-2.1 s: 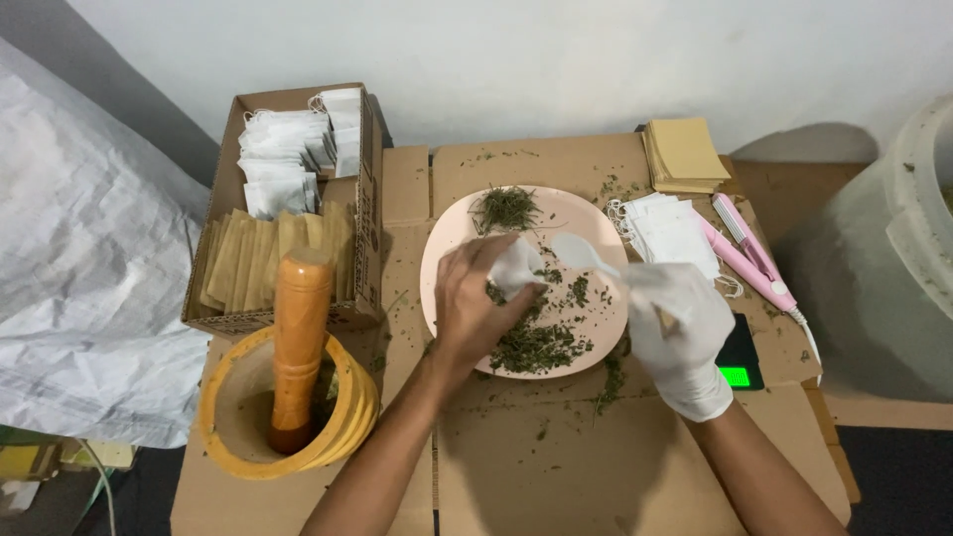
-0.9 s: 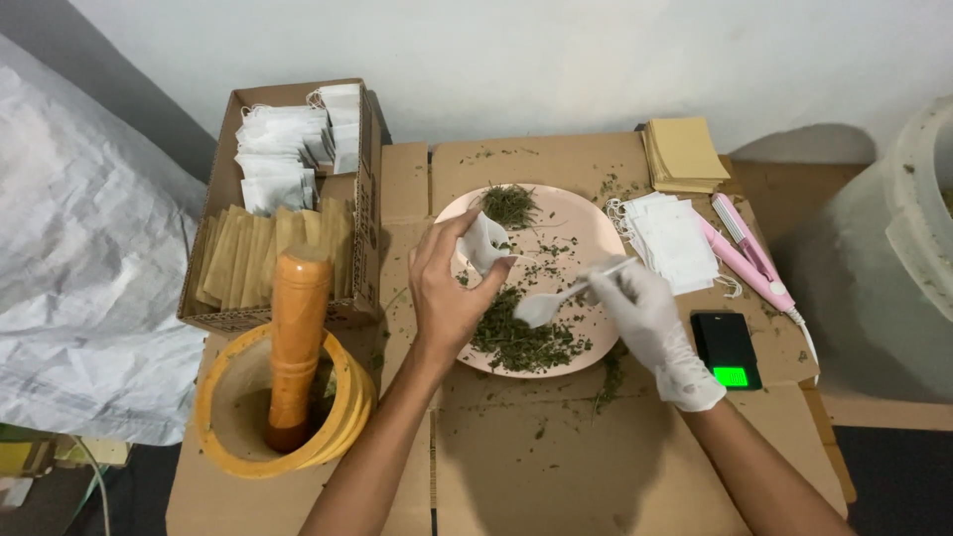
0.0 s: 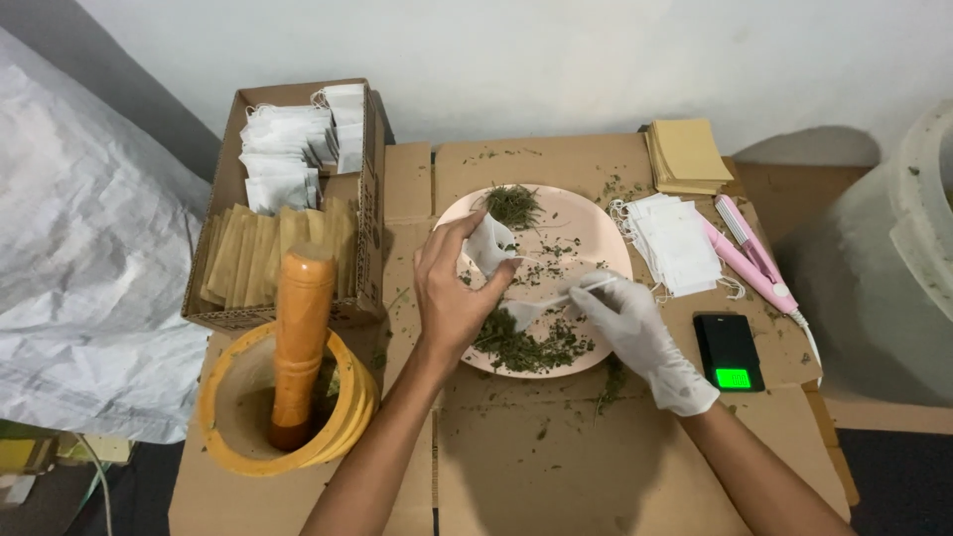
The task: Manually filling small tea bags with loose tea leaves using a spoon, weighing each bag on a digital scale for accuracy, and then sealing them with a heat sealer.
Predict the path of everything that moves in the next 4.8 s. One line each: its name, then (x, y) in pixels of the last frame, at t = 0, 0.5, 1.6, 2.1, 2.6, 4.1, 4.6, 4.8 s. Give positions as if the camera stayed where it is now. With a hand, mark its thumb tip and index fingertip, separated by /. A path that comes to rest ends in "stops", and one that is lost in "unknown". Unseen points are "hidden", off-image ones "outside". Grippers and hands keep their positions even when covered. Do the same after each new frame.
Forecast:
white plastic spoon: (551, 302) (608, 272) (606, 266) (540, 314) (575, 271) (577, 286) (570, 290) (553, 291)
white drawstring tea bag: (490, 246) (510, 261) (521, 271) (482, 238) (488, 242) stops
left hand: (518, 262)/(485, 213) (536, 284)/(510, 232) (542, 297)/(527, 242) (507, 252)/(470, 209) (513, 255)/(476, 206) stops
right hand: (569, 295)/(566, 310) (647, 248)/(631, 257) (637, 283)/(630, 288) (557, 311)/(551, 312) (601, 278)/(591, 271) (600, 285)/(588, 286) (588, 284)/(577, 294) (572, 291)/(565, 300)

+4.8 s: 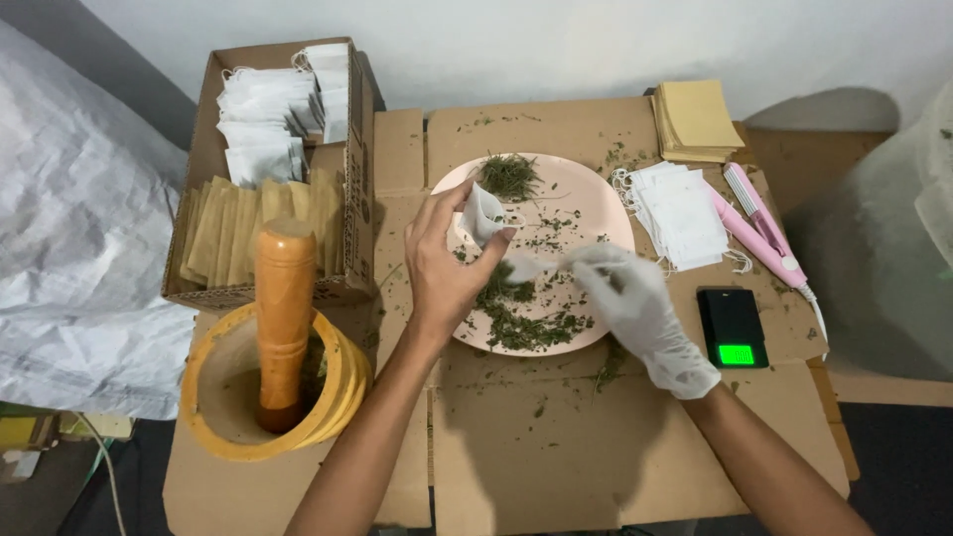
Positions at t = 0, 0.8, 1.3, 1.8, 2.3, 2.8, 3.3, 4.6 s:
white plastic spoon: (551, 266) (641, 233) (579, 269) (535, 289) (541, 274) (531, 276) (593, 249) (575, 266)
white drawstring tea bag: (482, 216) (515, 245) (518, 251) (479, 214) (461, 208) (461, 205) (486, 220) (469, 215)
left hand: (512, 234)/(473, 182) (544, 267)/(517, 212) (536, 271)/(523, 214) (498, 237)/(468, 184) (489, 226)/(444, 176) (490, 216)/(439, 172) (509, 237)/(472, 190) (494, 231)/(457, 180)
right hand: (570, 266)/(563, 276) (685, 224)/(660, 230) (598, 283)/(589, 280) (556, 286)/(552, 281) (559, 278)/(556, 270) (553, 274)/(538, 257) (628, 230)/(612, 232) (589, 262)/(587, 274)

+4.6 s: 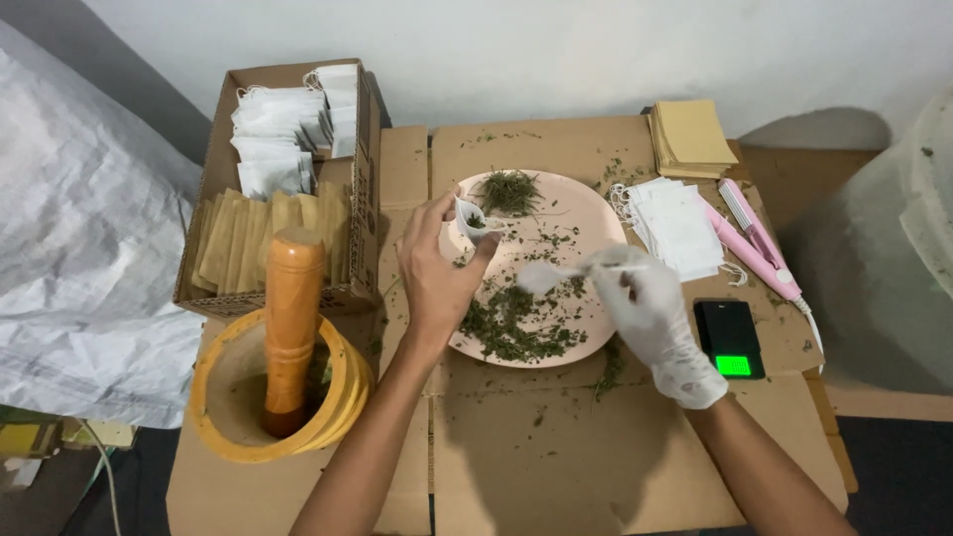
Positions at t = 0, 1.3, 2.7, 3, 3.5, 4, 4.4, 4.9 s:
white plastic spoon: (573, 272) (626, 237) (558, 273) (555, 277) (569, 274) (562, 262) (547, 287) (554, 297)
white drawstring tea bag: (471, 223) (513, 254) (490, 231) stops
left hand: (495, 239)/(459, 190) (538, 275)/(514, 223) (512, 250)/(478, 198) stops
right hand: (588, 269)/(585, 280) (666, 234)/(647, 235) (581, 277)/(575, 272) (577, 278)/(571, 274) (600, 262)/(589, 267) (586, 263)/(576, 262) (563, 285)/(555, 282) (565, 288)/(558, 295)

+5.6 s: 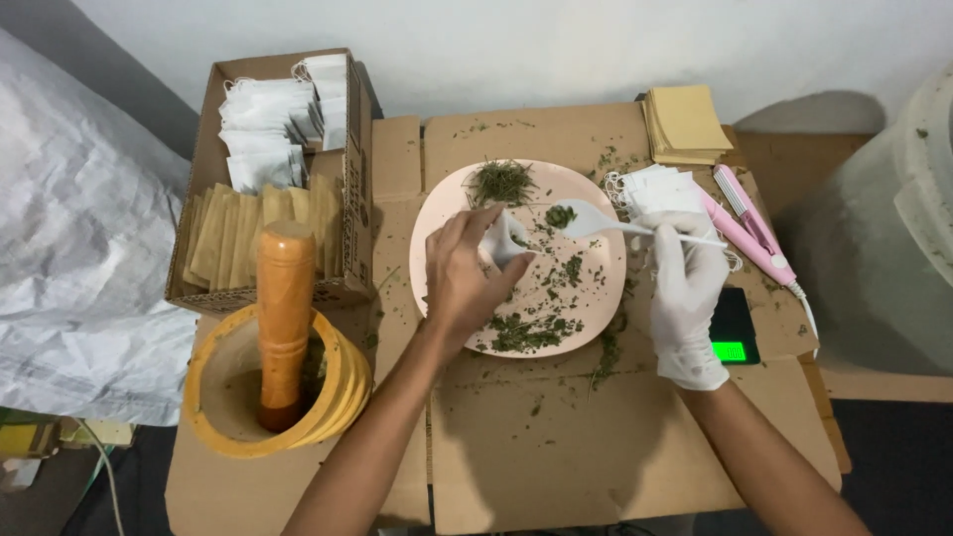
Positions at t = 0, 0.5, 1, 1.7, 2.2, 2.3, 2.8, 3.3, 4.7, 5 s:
white plastic spoon: (625, 228) (594, 233) (560, 269) hidden hidden hidden hidden hidden (546, 266) (546, 266)
white drawstring tea bag: (505, 241) (506, 235) (499, 255) (553, 271) (551, 269) (552, 270) (557, 264) (560, 262) (748, 311) (748, 311)
left hand: (530, 260)/(501, 208) (518, 254)/(501, 207) (470, 215)/(518, 206) (544, 263)/(574, 231) (556, 272)/(555, 268) (549, 274)/(558, 278) (568, 297)/(571, 282) (563, 285)/(561, 280) (728, 281)/(726, 277) (720, 280)/(719, 275)
right hand: (660, 224)/(638, 229) (611, 246)/(601, 233) (582, 259)/(592, 240) (569, 275)/(570, 266) (566, 268)/(569, 260) (568, 271)/(570, 264) (579, 261)/(580, 259) (590, 260)/(593, 255) (815, 322)/(825, 306) (814, 322)/(818, 308)

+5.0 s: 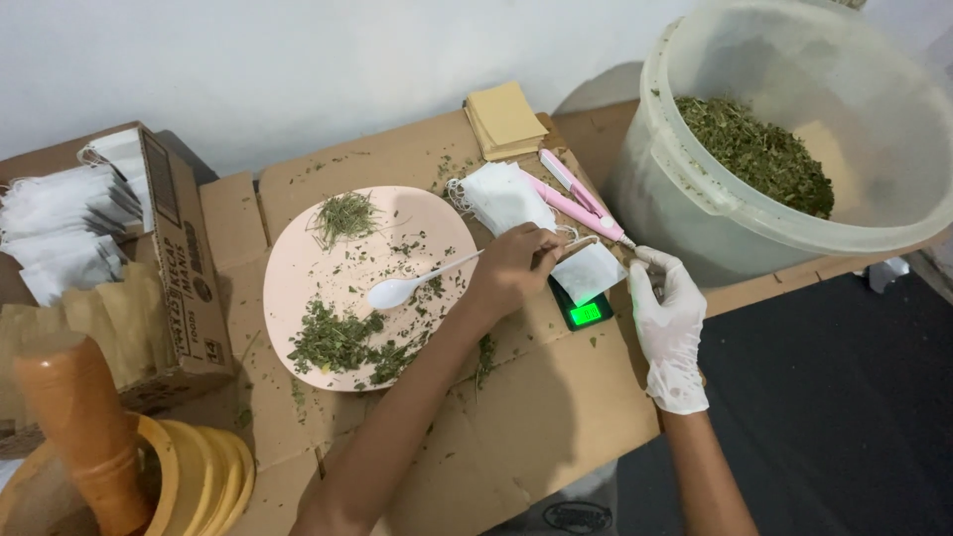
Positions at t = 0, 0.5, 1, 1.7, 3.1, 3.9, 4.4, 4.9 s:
white drawstring tea bag: (587, 272) (587, 272) (587, 272) (587, 272) (407, 244) outside (15, 250) (44, 261)
left hand: (558, 252)/(557, 247) (559, 251)/(556, 248) (559, 250)/(557, 250) (560, 247)/(556, 249) (382, 248)/(386, 248) outside outside (14, 262)/(23, 259)
right hand: (638, 266)/(639, 253) (636, 267)/(637, 253) (635, 265)/(635, 254) (634, 266)/(634, 254) (427, 268)/(422, 222) (21, 227)/(24, 212) (33, 248)/(32, 240) (61, 267)/(48, 263)

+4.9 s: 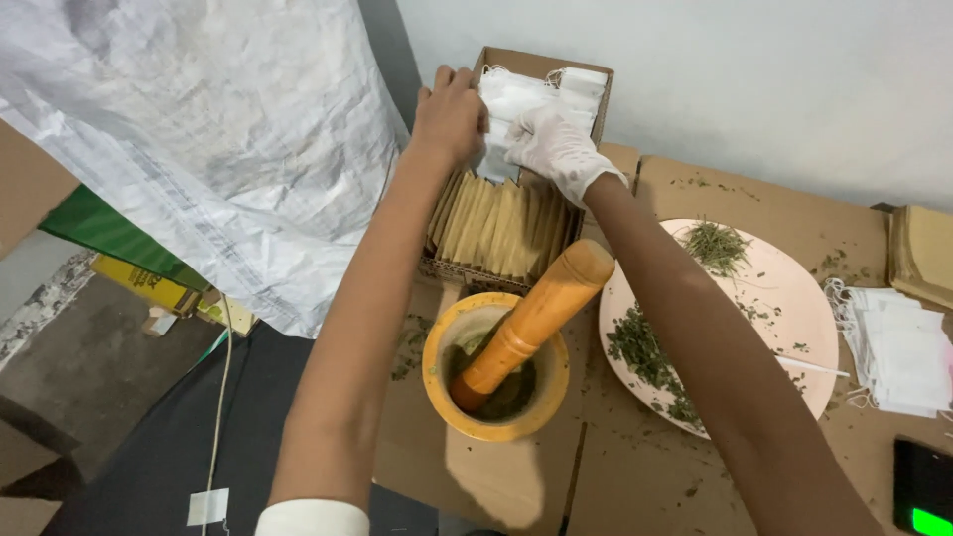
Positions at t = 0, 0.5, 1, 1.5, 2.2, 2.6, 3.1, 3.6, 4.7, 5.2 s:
white drawstring tea bag: (497, 144) (490, 151) (499, 152) (502, 152) (498, 152) (495, 150) (499, 150) (502, 149) hidden (648, 216)
left hand: (476, 131)/(480, 132) (459, 137)/(456, 118) (463, 141)/(473, 133) (461, 139)/(480, 113) (459, 137)/(476, 121) (462, 126)/(476, 115) (462, 124)/(482, 115) (473, 116)/(485, 120) (633, 101)/(644, 84) (851, 463)/(886, 436)
right hand: (512, 158)/(509, 151) (495, 164)/(512, 145) (557, 164)/(536, 158) (545, 170)/(535, 171) (499, 177)/(532, 157) (511, 170)/(517, 149) (519, 166)/(532, 143) (542, 132)/(532, 148) (693, 138)/(657, 115) (902, 345)/(869, 326)

